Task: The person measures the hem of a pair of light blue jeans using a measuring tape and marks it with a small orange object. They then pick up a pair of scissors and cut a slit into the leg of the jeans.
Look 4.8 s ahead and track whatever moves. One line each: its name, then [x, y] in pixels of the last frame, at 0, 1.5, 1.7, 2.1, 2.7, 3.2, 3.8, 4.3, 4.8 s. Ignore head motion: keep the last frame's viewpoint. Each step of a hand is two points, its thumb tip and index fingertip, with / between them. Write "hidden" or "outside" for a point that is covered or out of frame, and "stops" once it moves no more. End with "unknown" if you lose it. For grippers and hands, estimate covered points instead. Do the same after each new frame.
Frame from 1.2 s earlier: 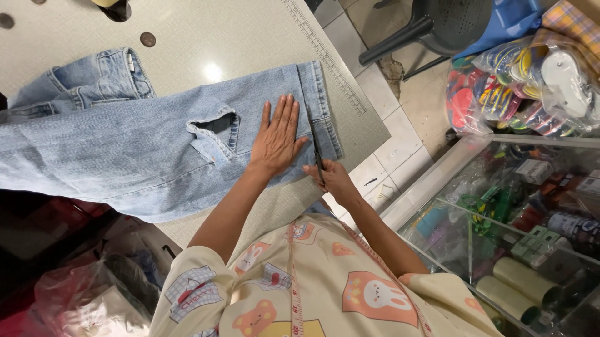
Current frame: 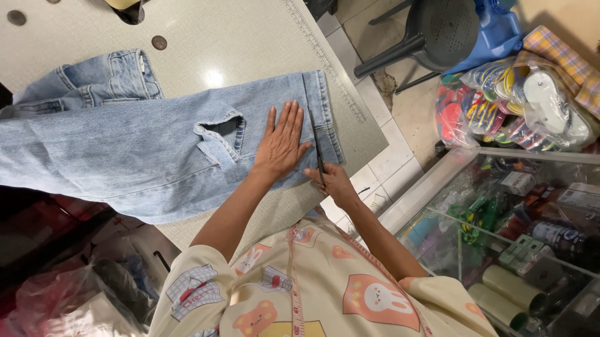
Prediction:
black fabric scissors: [319, 159] [320, 153] [320, 152] [319, 149] [319, 143] [318, 140] [315, 128] [315, 123] [315, 121]
left hand: [313, 142]/[302, 109] [294, 117]/[301, 85] [303, 109]/[298, 80] [302, 108]/[297, 79] stops
right hand: [303, 171]/[316, 177] [310, 170]/[323, 177] [310, 167]/[323, 177] [306, 161]/[319, 169] [307, 159]/[319, 168] [305, 155]/[316, 163] [303, 146]/[315, 154] [302, 136]/[314, 147] [301, 139]/[313, 147]

